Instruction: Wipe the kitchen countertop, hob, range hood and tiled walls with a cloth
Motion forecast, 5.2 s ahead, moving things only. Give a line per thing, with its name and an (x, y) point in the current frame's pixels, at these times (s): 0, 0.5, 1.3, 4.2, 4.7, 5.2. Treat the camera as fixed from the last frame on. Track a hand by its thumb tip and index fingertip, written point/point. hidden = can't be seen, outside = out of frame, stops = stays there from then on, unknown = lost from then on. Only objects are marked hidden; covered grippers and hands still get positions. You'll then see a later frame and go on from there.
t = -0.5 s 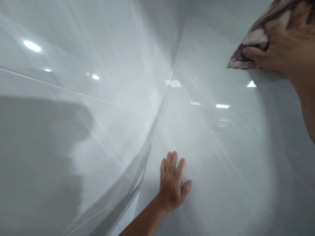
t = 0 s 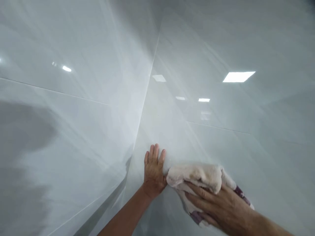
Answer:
beige towel with purple stripe: (204, 187) outside hidden hidden outside hidden
left hand: (172, 169)/(165, 150) (172, 165)/(165, 147) (251, 232)/(256, 213) outside outside outside
right hand: (197, 205)/(185, 191) (273, 170)/(290, 147) unknown

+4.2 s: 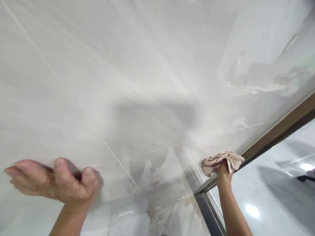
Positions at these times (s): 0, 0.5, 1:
left hand: (96, 170)/(60, 162) (96, 168)/(60, 162) (94, 170)/(66, 157)

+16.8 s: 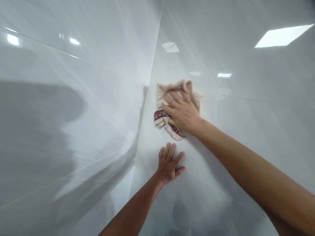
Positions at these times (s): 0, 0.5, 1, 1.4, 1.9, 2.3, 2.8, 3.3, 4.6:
beige towel with purple stripe: (173, 125) (202, 152) (260, 203) outside outside hidden hidden hidden outside
left hand: (186, 168)/(183, 152) (175, 156)/(174, 141) (205, 164)/(214, 153) (212, 168)/(217, 155) (210, 167)/(217, 154) (210, 171)/(206, 146) (253, 197)/(243, 165) (248, 197)/(220, 154) (252, 193)/(236, 166)

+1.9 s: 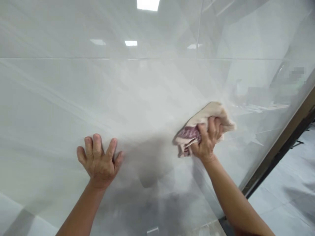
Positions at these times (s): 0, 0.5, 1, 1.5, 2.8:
beige towel with purple stripe: (204, 128) (261, 115) hidden hidden (227, 127)
left hand: (124, 152)/(115, 139) (125, 155)/(109, 136) (157, 150)/(144, 132) (155, 152)/(130, 132) (156, 148)/(143, 135)
right hand: (192, 139)/(195, 127) (255, 122)/(263, 111) unknown

